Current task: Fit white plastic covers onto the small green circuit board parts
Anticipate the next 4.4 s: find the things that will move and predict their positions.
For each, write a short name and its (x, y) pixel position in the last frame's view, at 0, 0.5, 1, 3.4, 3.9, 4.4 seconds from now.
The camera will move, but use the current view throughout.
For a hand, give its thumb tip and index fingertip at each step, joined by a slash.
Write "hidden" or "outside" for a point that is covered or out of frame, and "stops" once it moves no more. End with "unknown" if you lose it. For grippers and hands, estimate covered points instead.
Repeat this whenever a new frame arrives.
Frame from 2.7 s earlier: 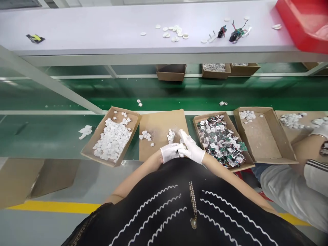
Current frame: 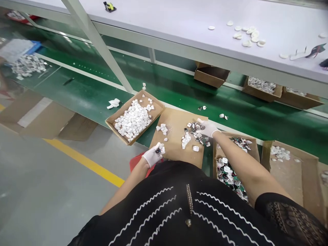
small circuit board part with white cover: (159, 150) (153, 157) (161, 147) hidden (182, 146) (187, 145)
small green circuit board with white cap: (202, 108) (195, 107) (198, 126) hidden hidden hidden
small bunch of green circuit board parts: hidden hidden hidden (215, 138) (200, 138) hidden
left hand: (159, 141)/(164, 143) (153, 150)/(154, 152) (161, 140)/(163, 143) unknown
right hand: (197, 131)/(198, 120) (193, 108)/(194, 104) (201, 127)/(198, 123) (216, 140)/(218, 140) (196, 144)/(198, 134) (201, 143)/(199, 133)

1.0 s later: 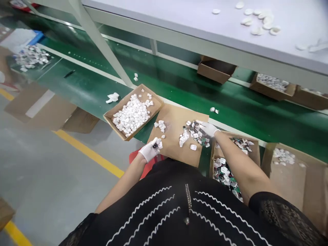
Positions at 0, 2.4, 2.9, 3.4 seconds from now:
small circuit board part with white cover: (156, 145) hidden (178, 145) (182, 145)
small bunch of green circuit board parts: hidden (214, 138) (197, 137) hidden
right hand: (200, 125)/(197, 121) (215, 139)/(218, 139) (193, 144)/(196, 132) (197, 144)/(195, 133)

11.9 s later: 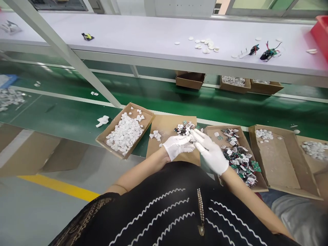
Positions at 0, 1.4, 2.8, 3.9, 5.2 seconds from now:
right hand: (195, 143)/(192, 130) (197, 144)/(195, 132) (189, 162)/(199, 126) (187, 147)/(187, 136) (192, 151)/(197, 129)

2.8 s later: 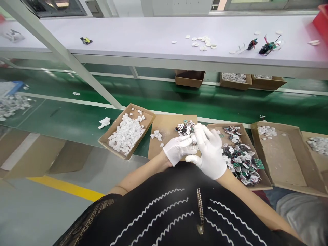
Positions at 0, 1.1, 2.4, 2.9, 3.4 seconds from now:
right hand: (189, 160)/(198, 124) (187, 146)/(187, 135) (192, 149)/(196, 127) (194, 148)/(193, 136) (197, 145)/(195, 138)

